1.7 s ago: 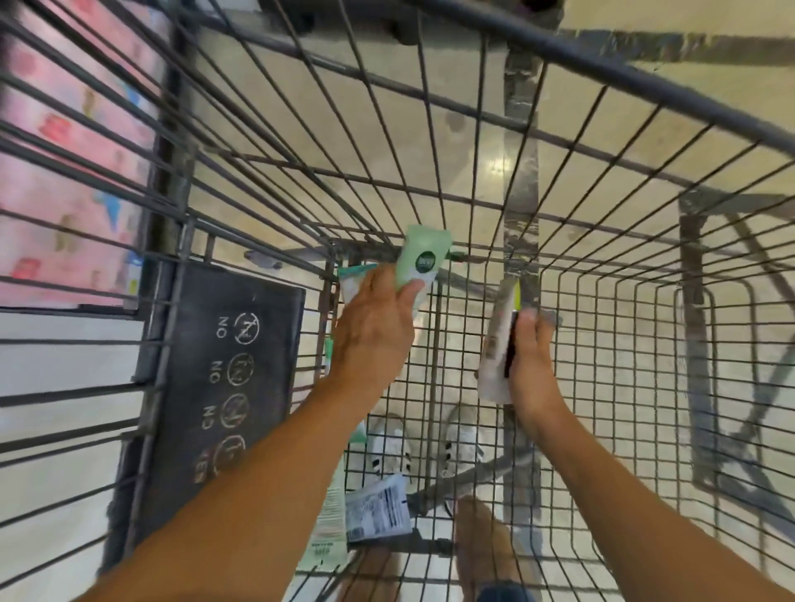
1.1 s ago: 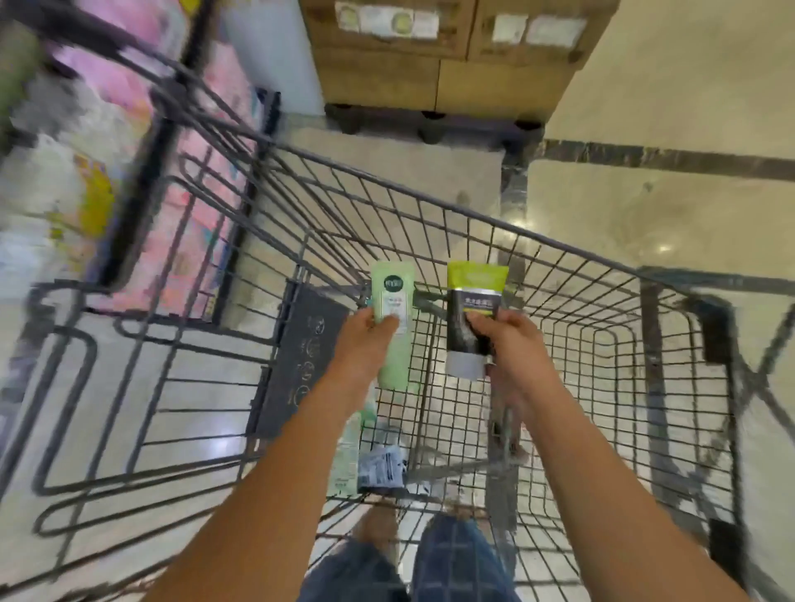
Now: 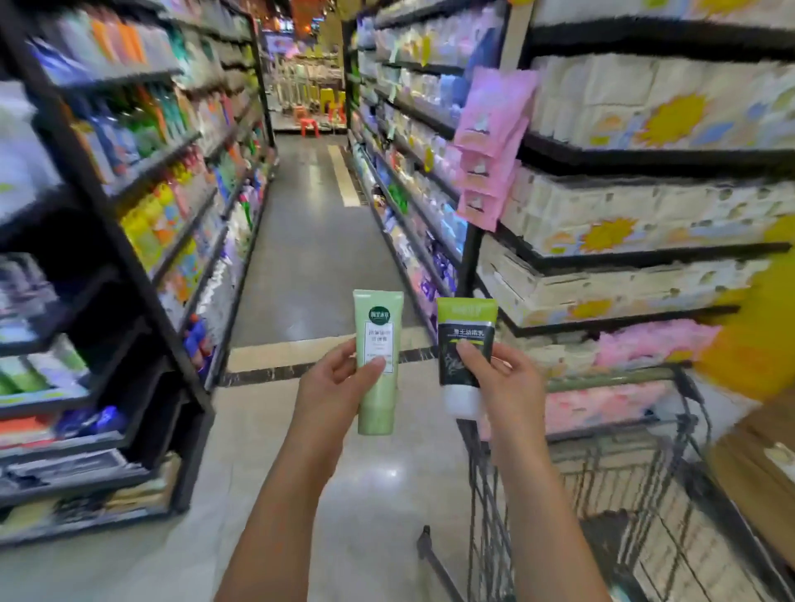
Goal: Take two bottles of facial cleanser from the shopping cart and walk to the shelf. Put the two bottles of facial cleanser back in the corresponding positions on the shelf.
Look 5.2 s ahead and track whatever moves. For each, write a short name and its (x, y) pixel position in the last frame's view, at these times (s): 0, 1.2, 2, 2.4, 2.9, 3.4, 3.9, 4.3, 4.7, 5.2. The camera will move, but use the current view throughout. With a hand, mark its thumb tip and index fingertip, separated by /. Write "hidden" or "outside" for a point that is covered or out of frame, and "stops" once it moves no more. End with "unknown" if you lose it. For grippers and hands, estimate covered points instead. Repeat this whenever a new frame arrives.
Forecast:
pale green cleanser tube: (378, 360) outside outside outside outside outside outside outside outside outside
black and lime cleanser tube: (465, 355) outside outside outside outside outside outside outside stops
left hand: (381, 366)/(374, 344) outside outside outside outside outside outside outside outside outside
right hand: (456, 348)/(471, 347) outside outside outside outside outside outside outside outside outside

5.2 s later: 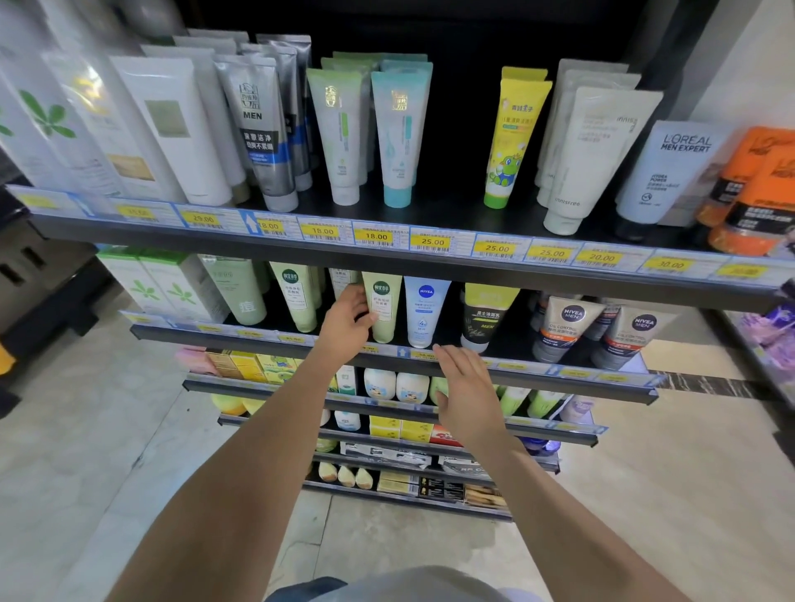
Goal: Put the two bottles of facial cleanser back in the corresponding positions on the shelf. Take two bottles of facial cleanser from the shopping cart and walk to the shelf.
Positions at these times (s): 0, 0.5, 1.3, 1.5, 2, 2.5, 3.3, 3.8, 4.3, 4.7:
left hand: (373, 317)/(372, 295) (367, 315)/(368, 294) (367, 322)/(366, 297) (356, 335)/(350, 309) (455, 395)/(466, 364) outside unknown
right hand: (438, 391)/(439, 344) (436, 390)/(439, 340) (433, 395)/(440, 338) (440, 383)/(444, 334) (590, 450)/(616, 408) outside unknown

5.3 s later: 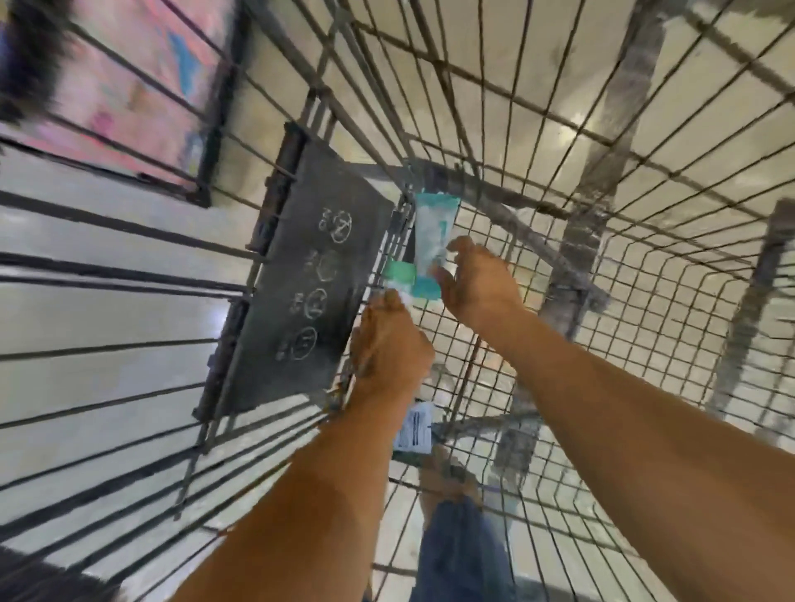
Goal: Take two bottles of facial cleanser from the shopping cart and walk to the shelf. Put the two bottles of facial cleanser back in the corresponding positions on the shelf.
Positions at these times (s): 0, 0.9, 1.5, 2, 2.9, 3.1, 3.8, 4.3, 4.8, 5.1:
white tube with green cap: (396, 288) (455, 335) (468, 324) (424, 264) hidden hidden hidden hidden hidden hidden
white tube with teal cap: (432, 242) (548, 293) (537, 332) (586, 286) hidden hidden hidden hidden hidden hidden
left hand: (411, 328)/(391, 288) (450, 359)/(477, 336) (465, 353)/(444, 326) (465, 372)/(429, 283) unknown
right hand: (434, 268)/(449, 250) (533, 309)/(553, 300) (521, 347)/(533, 338) (536, 342)/(558, 302) unknown

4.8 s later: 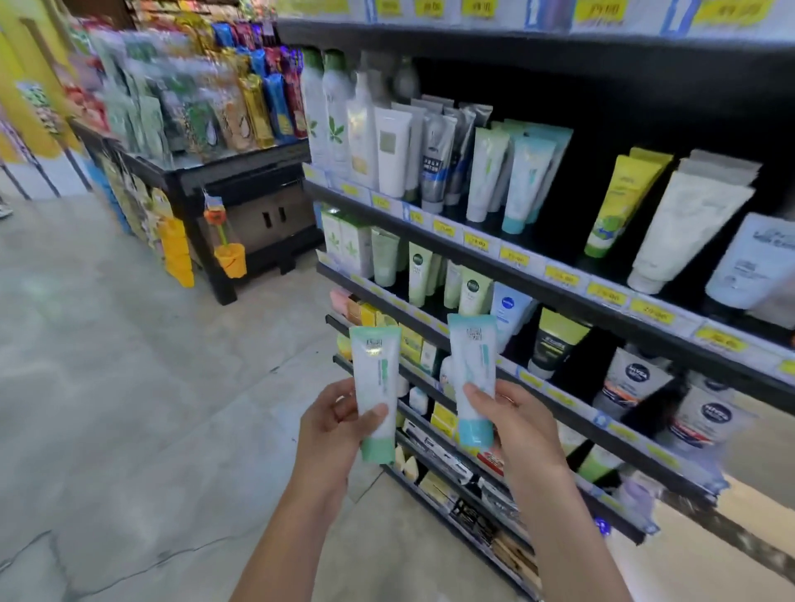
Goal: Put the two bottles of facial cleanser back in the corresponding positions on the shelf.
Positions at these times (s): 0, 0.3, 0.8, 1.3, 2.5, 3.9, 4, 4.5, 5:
white tube with green cap: (376, 392) (367, 327) (407, 227) (460, 165) (475, 190) (483, 189) (483, 189) (483, 189) hidden
white tube with teal cap: (475, 379) (435, 329) (478, 238) (527, 160) (512, 191) (507, 183) (507, 183) (507, 183) hidden
left hand: (384, 416)/(370, 386) (367, 342)/(361, 316) (411, 244)/(407, 220) (460, 179)/(457, 155) (461, 208)/(468, 193) (429, 219)/(438, 197) (440, 239)/(458, 213) (577, 450)/(624, 424) unknown
right hand: (465, 389)/(471, 378) (430, 339)/(446, 334) (475, 259)/(498, 252) (514, 183)/(537, 172) (502, 218)/(522, 202) (517, 247)/(547, 237) (517, 271)/(558, 258) outside unknown

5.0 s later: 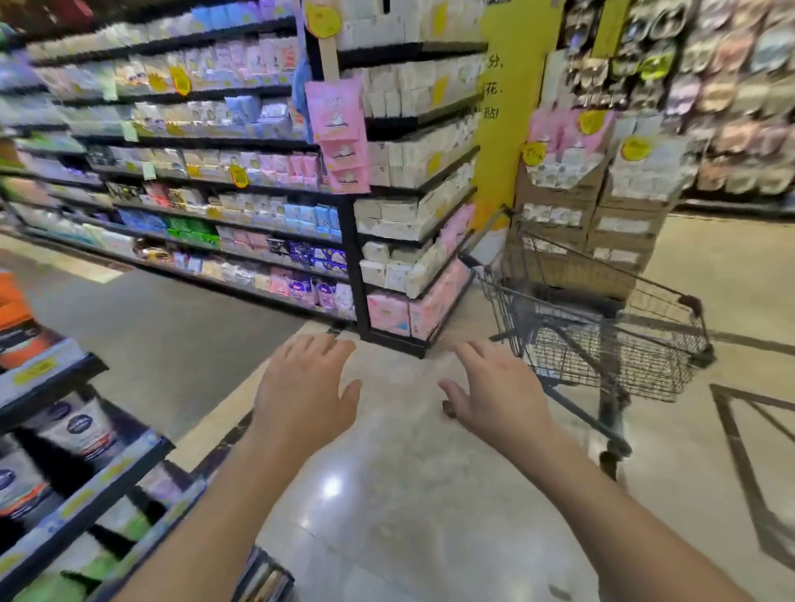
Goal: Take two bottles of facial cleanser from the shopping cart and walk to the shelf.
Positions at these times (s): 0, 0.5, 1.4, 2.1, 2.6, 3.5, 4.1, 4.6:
pale green cleanser tube: hidden hidden (526, 365) (526, 365) (526, 365) (536, 360) (543, 354) (554, 316)
light blue L'Oreal tube: hidden hidden (545, 371) (545, 371) (545, 371) (561, 363) (579, 351) (584, 307)
left hand: (353, 394)/(346, 360) (513, 327)/(506, 307) (562, 256)/(558, 248) (553, 303)/(552, 304) (530, 347)/(540, 350) (533, 352)/(543, 345) (548, 344)/(547, 345) (556, 303)/(552, 300)
right hand: (439, 379)/(448, 346) (590, 336)/(599, 319) (618, 266)/(624, 259) (583, 306)/(585, 303) (552, 363)/(546, 359) (568, 367)/(555, 353) (580, 351)/(578, 349) (584, 302)/(583, 307)

